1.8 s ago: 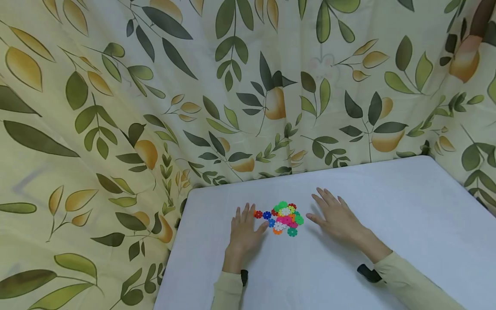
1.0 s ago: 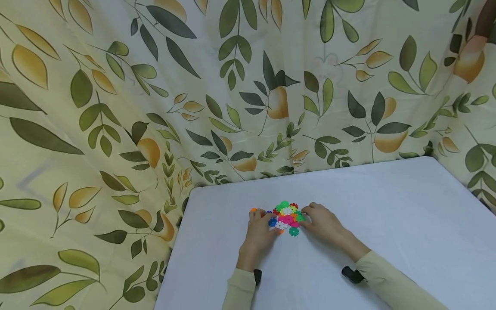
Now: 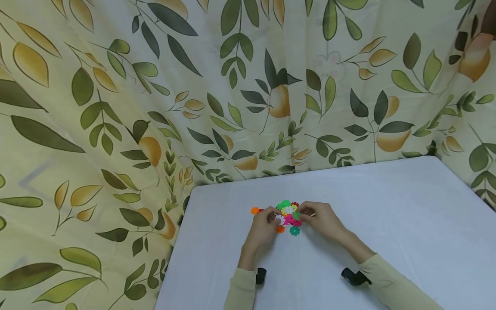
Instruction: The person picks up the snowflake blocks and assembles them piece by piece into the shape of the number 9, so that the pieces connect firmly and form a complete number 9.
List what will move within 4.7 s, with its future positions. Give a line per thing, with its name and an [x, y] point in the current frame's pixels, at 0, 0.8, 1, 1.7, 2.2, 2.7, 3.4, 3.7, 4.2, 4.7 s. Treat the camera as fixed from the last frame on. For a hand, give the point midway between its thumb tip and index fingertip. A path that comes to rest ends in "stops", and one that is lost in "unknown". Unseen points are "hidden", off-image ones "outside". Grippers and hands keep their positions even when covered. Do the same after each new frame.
white snowflake block: [280, 220] [281, 221] [282, 222] [281, 224] [282, 228] [278, 228] [273, 229] [272, 228] [270, 221] [268, 220]
light green snowflake block: [297, 215] [289, 216] [288, 217] [289, 218] [287, 223] [283, 222] [277, 222] stops
dark green snowflake block: [295, 231] [295, 231] [295, 231] [295, 231] [295, 231] [295, 231] [295, 231] [294, 230] [296, 231] [290, 217]
right hand: [306, 215] [299, 216] [299, 216] [300, 217] [297, 222] [297, 221] [303, 230] [304, 230] [305, 229] [299, 215]

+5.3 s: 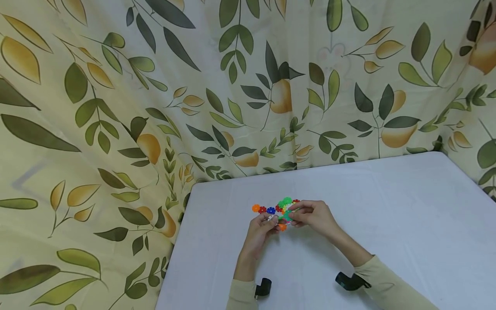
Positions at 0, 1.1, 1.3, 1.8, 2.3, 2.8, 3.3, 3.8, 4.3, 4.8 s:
white snowflake block: [270, 219] [272, 224] [272, 226] [272, 232] [270, 232] [274, 236] [276, 236] [277, 236] [276, 239] [273, 235]
light green snowflake block: [279, 220] hidden hidden hidden hidden [278, 229] [278, 228] [279, 229] [279, 231] [275, 228]
dark green snowflake block: [288, 216] [286, 222] [286, 223] [277, 218] [277, 220] [280, 222] [281, 221] [281, 222] [282, 226] [278, 222]
orange snowflake block: hidden hidden hidden [302, 211] [304, 210] [297, 214] [289, 215] [288, 216] [287, 220] [281, 215]
right hand: [299, 213] [297, 218] [296, 217] [309, 210] [311, 212] [307, 213] [302, 216] [300, 218] [298, 220] [299, 214]

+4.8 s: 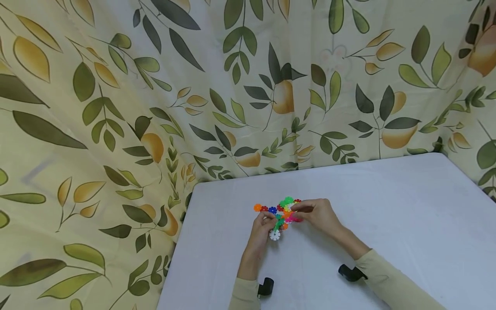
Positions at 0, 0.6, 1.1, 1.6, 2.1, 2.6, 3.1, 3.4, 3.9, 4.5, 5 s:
white snowflake block: [274, 234] [272, 235] [274, 237] [274, 237] [275, 238] [276, 240] [278, 240] [281, 241] [276, 242] stops
pink snowflake block: [297, 218] [297, 216] [297, 216] [293, 215] [293, 215] [290, 218] [290, 216] [287, 215] stops
right hand: [301, 213] [302, 216] [306, 215] [304, 212] [303, 211] [303, 215] [304, 213] [309, 208] [308, 214] [310, 216] [306, 214]

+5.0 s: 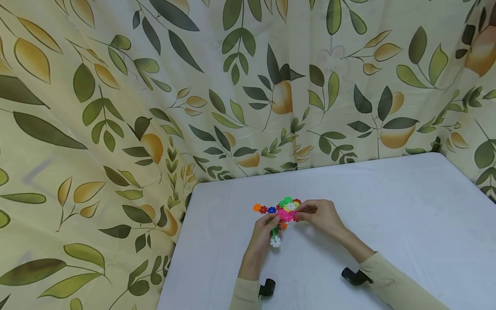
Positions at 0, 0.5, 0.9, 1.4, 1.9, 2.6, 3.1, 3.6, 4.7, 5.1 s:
white snowflake block: [275, 241] [274, 241] [275, 241] [275, 242] [277, 243] [277, 247] [278, 248] [283, 249] stops
light green snowflake block: [275, 233] [274, 233] [275, 234] [274, 234] [275, 236] [275, 239] [275, 241] [279, 243] stops
pink snowflake block: [293, 215] [292, 215] [291, 216] [290, 216] [288, 218] [285, 217] [284, 217] [283, 218] [279, 219] [278, 220]

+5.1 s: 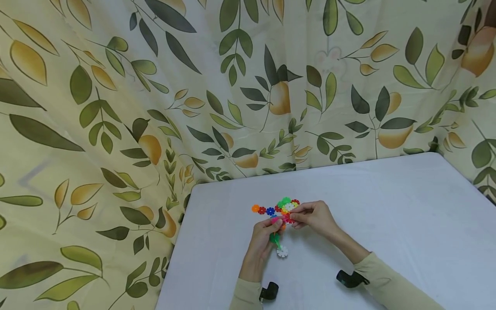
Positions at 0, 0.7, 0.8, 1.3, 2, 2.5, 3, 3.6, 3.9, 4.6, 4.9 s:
white snowflake block: [282, 251] [287, 251] [288, 252] [291, 253] [291, 254] [291, 255] [296, 259] [296, 261] [296, 264] [296, 258] [298, 253]
light green snowflake block: [277, 245] [281, 247] [281, 247] [283, 249] [283, 250] [284, 251] [289, 255] [289, 256] [289, 258] [289, 254] [291, 251]
dark green snowflake block: [274, 239] [275, 242] [275, 243] [276, 245] [277, 247] [277, 247] [281, 250] [281, 251] [281, 253] [282, 250] [283, 249]
red snowflake block: [287, 218] [280, 215] [280, 216] [277, 218] [279, 219] [278, 220] [280, 219] [281, 220] [282, 223] [280, 221] [275, 220]
dark green snowflake block: hidden hidden hidden [300, 209] [291, 210] [286, 215] [286, 216] [287, 217] [288, 218] [285, 216] [279, 215]
left hand: [292, 219] [286, 217] [287, 217] [287, 217] [286, 218] [284, 214] [284, 217] [286, 218] [287, 219] [284, 216] [280, 217]

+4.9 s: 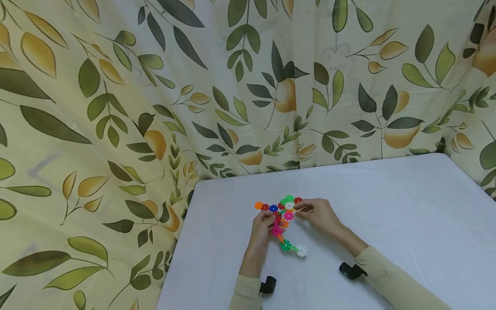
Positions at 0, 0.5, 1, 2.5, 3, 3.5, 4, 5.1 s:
orange snowflake block: [281, 239] [281, 239] [280, 241] [282, 245] [281, 245] stops
pink snowflake block: [277, 231] [276, 233] [276, 234] [277, 238] [276, 239] [276, 240] [276, 242] [276, 244]
pink snowflake block: [277, 224] [276, 226] [276, 228] [277, 232] [275, 233] stops
red snowflake block: [278, 218] [277, 220] [278, 223] hidden hidden [274, 227] stops
yellow snowflake block: hidden [298, 207] [293, 210] [287, 216] [282, 215] stops

